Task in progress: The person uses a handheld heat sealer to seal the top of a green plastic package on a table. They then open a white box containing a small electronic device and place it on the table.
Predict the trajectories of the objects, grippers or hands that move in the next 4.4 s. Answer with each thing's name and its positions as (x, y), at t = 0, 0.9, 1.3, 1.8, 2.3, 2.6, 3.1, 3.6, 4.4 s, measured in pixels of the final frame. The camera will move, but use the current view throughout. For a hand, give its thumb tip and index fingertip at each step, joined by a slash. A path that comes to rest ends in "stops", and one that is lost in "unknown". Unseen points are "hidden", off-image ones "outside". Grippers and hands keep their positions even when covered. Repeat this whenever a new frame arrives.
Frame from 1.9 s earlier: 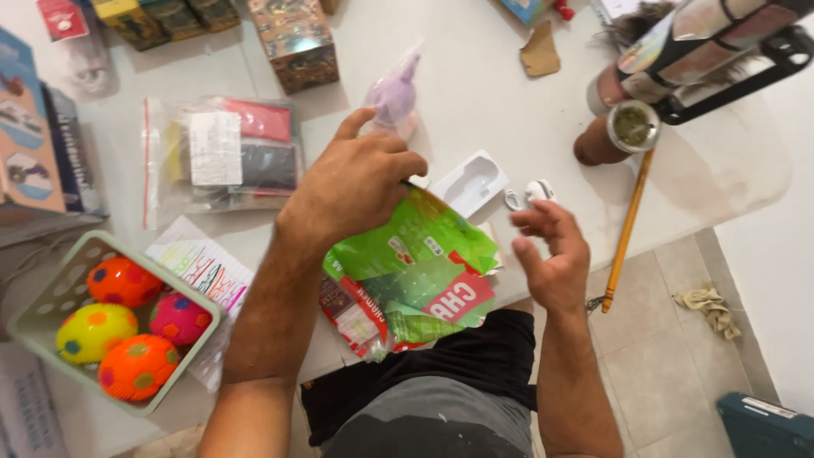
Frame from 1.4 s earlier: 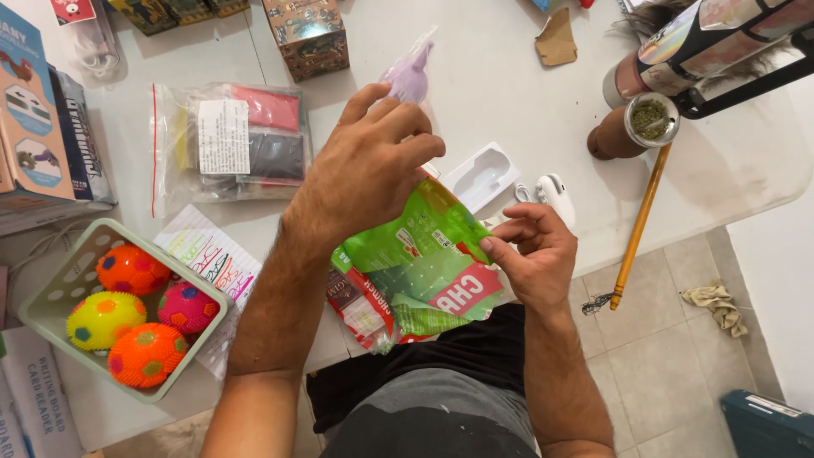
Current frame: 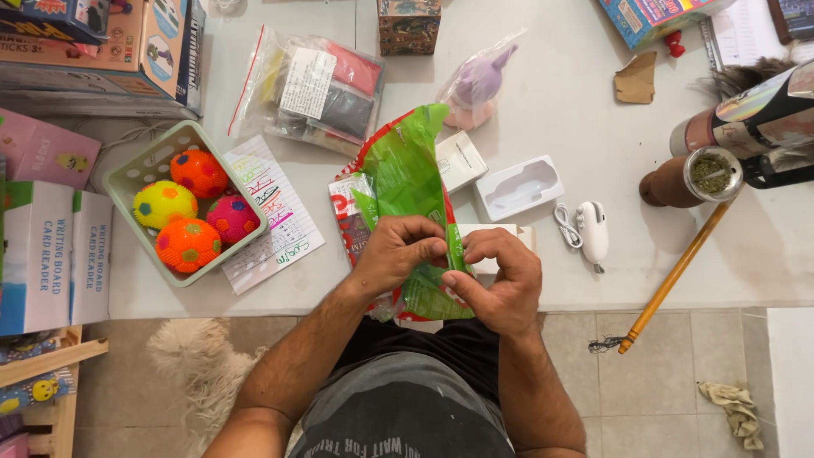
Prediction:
green and red plastic Chamex package: (402, 207) (409, 215) (411, 215) (414, 213) (416, 217) (415, 217) (418, 215) (426, 215) (427, 209)
left hand: (450, 244)/(450, 241) (465, 256)/(462, 256) (465, 256)/(462, 257) (476, 254)/(470, 259) (471, 259)/(465, 265) (472, 259)/(464, 266) (470, 254)/(490, 232) (471, 264)/(481, 246) (477, 252)/(486, 233)
right hand: (443, 270)/(471, 263) (485, 252)/(511, 225) (485, 254)/(513, 227) (481, 254)/(509, 227) (487, 247)/(517, 219) (488, 248)/(520, 220) (499, 251)/(532, 218) (514, 246)/(543, 223) (502, 253)/(533, 224)

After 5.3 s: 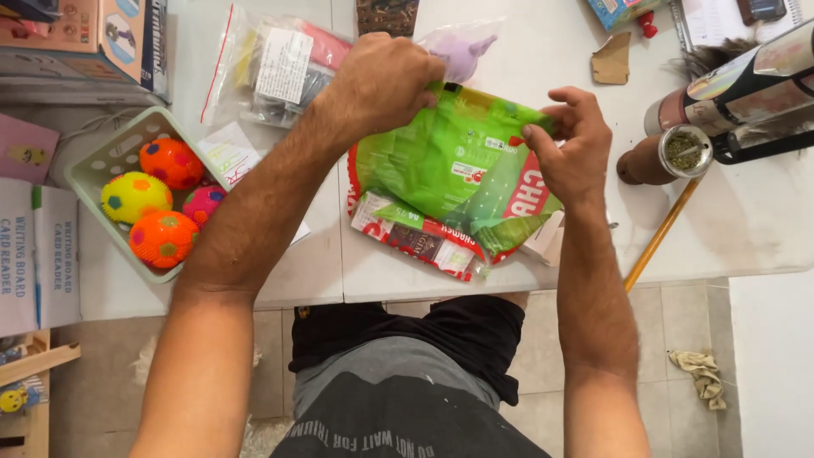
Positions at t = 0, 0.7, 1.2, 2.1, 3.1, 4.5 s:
green and red plastic Chamex package: (448, 178) (452, 159) (437, 153) (427, 151) (421, 164) (411, 156)
left hand: (435, 102)/(427, 84) (428, 51)/(423, 52) unknown
right hand: (528, 132)/(553, 100) (432, 276)/(425, 279) (461, 273)/(470, 265) (637, 406)/outside (453, 249)/(487, 221) (441, 249)/(448, 228)

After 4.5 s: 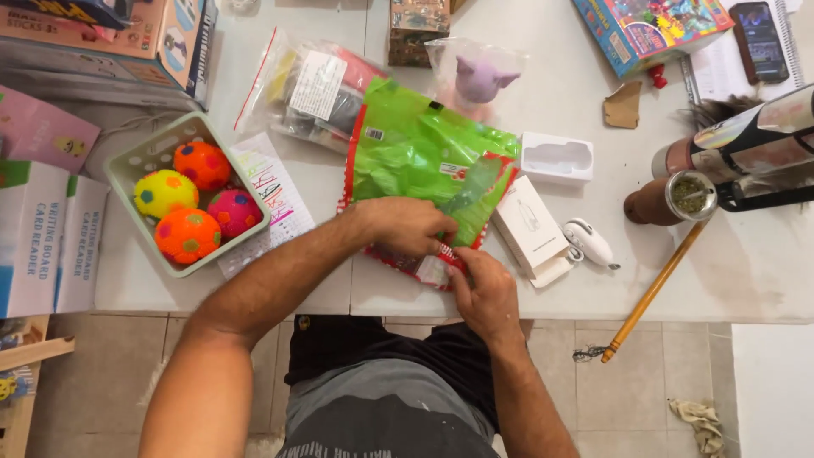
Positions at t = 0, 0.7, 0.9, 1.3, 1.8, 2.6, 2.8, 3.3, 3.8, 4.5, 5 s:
green and red plastic Chamex package: (426, 178) (441, 208) (441, 210) (439, 229) (432, 232) (438, 232) (432, 238) (431, 243) (435, 235) (443, 239) (448, 240)
white handheld heat sealer: (589, 242) (589, 242) (589, 242) (582, 234) (616, 240) (593, 230) (545, 245) (521, 229) (515, 236) (541, 226) (553, 226)
left hand: (438, 251)/(447, 246) (416, 307)/(440, 267) (441, 270)/(453, 226) (405, 284)/(423, 280) (383, 264)/(410, 279) (415, 254)/(439, 234) (468, 180)/(473, 141) (470, 170)/(495, 156) (471, 169)/(486, 161) (479, 186)/(501, 168) (486, 164)/(499, 156)
right hand: (447, 270)/(455, 250) (490, 270)/(496, 256) (495, 273)/(502, 262) (567, 250)/(600, 222) (587, 232)/(636, 228) (551, 223)/(590, 222) (513, 238)/(537, 235) (492, 229)/(515, 223) (496, 219)/(515, 224) (507, 220)/(530, 219) (509, 228)/(532, 230)

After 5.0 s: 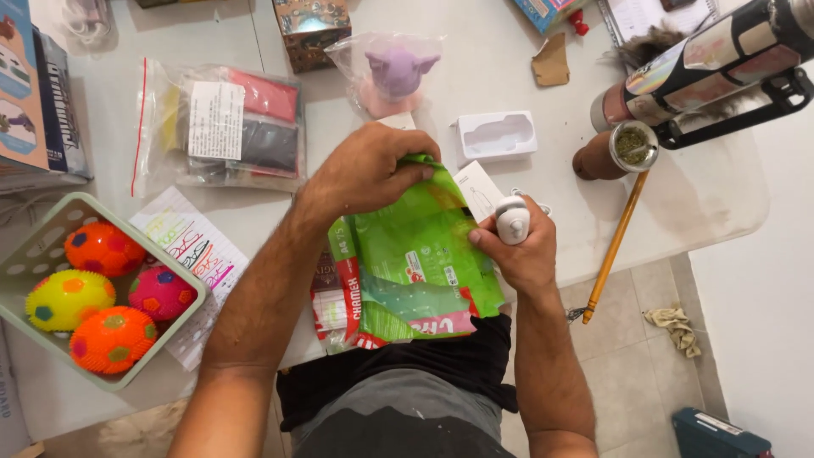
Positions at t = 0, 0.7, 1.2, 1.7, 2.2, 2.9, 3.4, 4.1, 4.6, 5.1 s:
green and red plastic Chamex package: (410, 261) (409, 263) (399, 281) (392, 295) (362, 278) (361, 280) (364, 275) (366, 271) stops
white handheld heat sealer: (513, 221) (500, 194) (516, 229) (472, 222) (466, 273) (465, 271) (492, 292) (483, 274) (479, 260) (477, 255)
small white product box: (398, 122) (398, 122) (398, 122) (398, 122) (414, 157) stops
left hand: (428, 173)/(439, 162) (409, 180)/(414, 167) (409, 188)/(407, 190) (396, 234)/(394, 191) (391, 211)/(405, 199) (442, 252)/(458, 243) (439, 257)/(440, 252) (442, 246)/(442, 243) stops
right hand: (469, 230)/(492, 225) (470, 206)/(493, 199) (480, 231)/(499, 223) (447, 238)/(471, 227) (441, 293)/(460, 283) (444, 290)/(464, 282) (462, 311)/(487, 301) (475, 290)/(494, 265) (475, 267)/(492, 256) (476, 257)/(483, 249)

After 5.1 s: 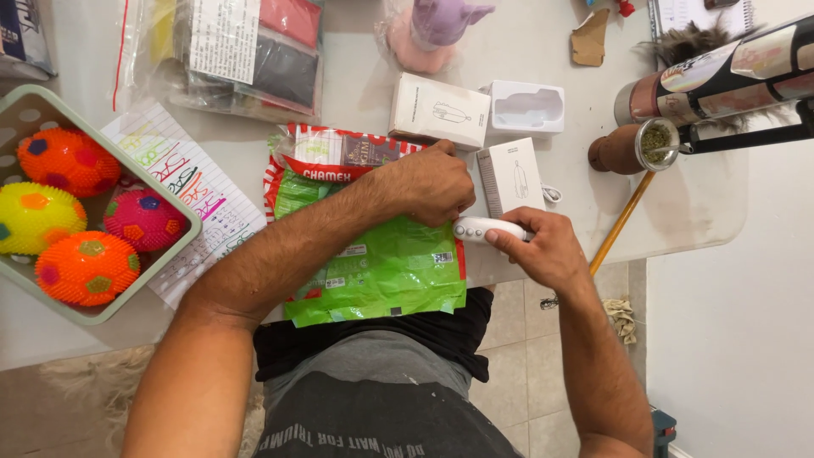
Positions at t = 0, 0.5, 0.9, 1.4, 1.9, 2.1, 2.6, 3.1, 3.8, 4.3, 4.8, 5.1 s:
white handheld heat sealer: (491, 230) (491, 228) (477, 231) (458, 233) (460, 237) (459, 238) (461, 234) (461, 234) stops
right hand: (491, 232)/(498, 225) (492, 238)/(501, 222) (476, 241)/(484, 216) (441, 235)/(470, 230) (444, 238)/(464, 238) (446, 241)/(465, 238) (447, 243)/(466, 241) (448, 243)/(467, 243) stops

